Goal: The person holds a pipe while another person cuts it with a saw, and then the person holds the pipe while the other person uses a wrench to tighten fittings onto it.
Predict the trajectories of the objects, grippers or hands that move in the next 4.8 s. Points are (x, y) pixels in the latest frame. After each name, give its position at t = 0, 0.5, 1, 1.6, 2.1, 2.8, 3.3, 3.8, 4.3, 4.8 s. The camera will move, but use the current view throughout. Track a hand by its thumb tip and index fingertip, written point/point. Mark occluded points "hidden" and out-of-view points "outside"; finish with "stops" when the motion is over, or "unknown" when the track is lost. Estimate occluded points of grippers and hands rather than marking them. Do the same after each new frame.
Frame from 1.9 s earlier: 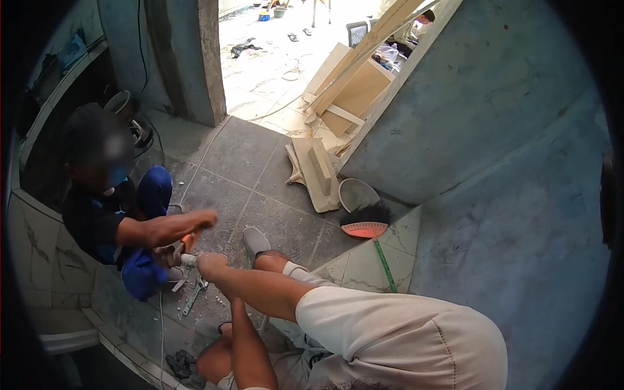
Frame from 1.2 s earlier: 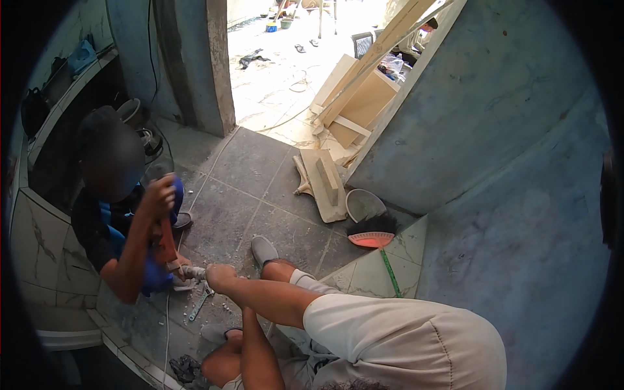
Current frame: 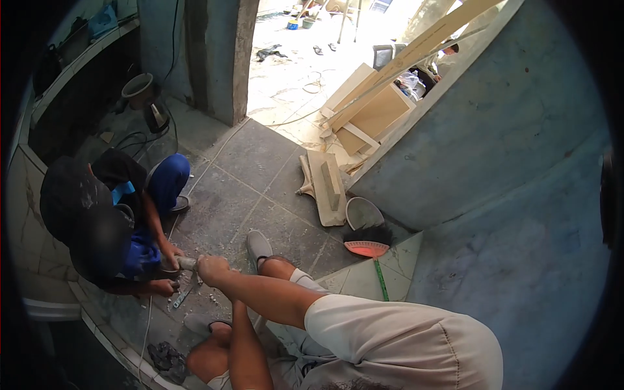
grey PVC pipe with elbow: (208, 268) (197, 277) (197, 276) (196, 275) (196, 278) stops

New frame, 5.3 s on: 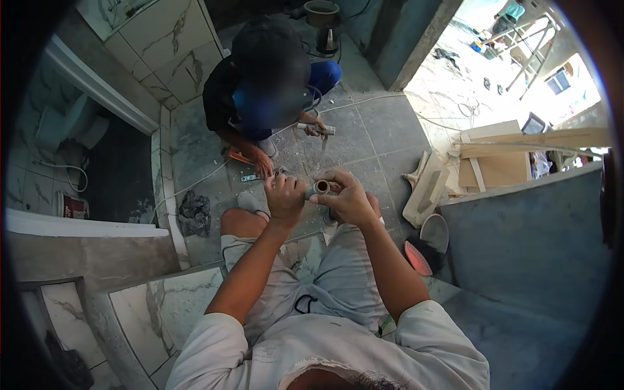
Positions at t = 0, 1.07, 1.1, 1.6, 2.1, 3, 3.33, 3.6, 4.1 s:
grey PVC pipe with elbow: (311, 192) (348, 238) (348, 233) (359, 216) (418, 232) hidden hidden hidden hidden
left hand: (301, 185)/(301, 185) (304, 248)/(301, 242) (303, 249)/(300, 242) (303, 243)/(300, 239) (306, 223)/(294, 209) (264, 220)/(248, 210) (260, 242)/(245, 232) (259, 251)/(245, 241) (274, 236)/(264, 226)
right hand: (314, 197)/(318, 179) (329, 153)/(335, 155) (328, 153)/(333, 156) (324, 156)/(332, 156) (327, 158)/(334, 159) (329, 163)/(336, 161) (335, 165)/(341, 164) (338, 167)/(343, 167) (343, 124)/(349, 122)

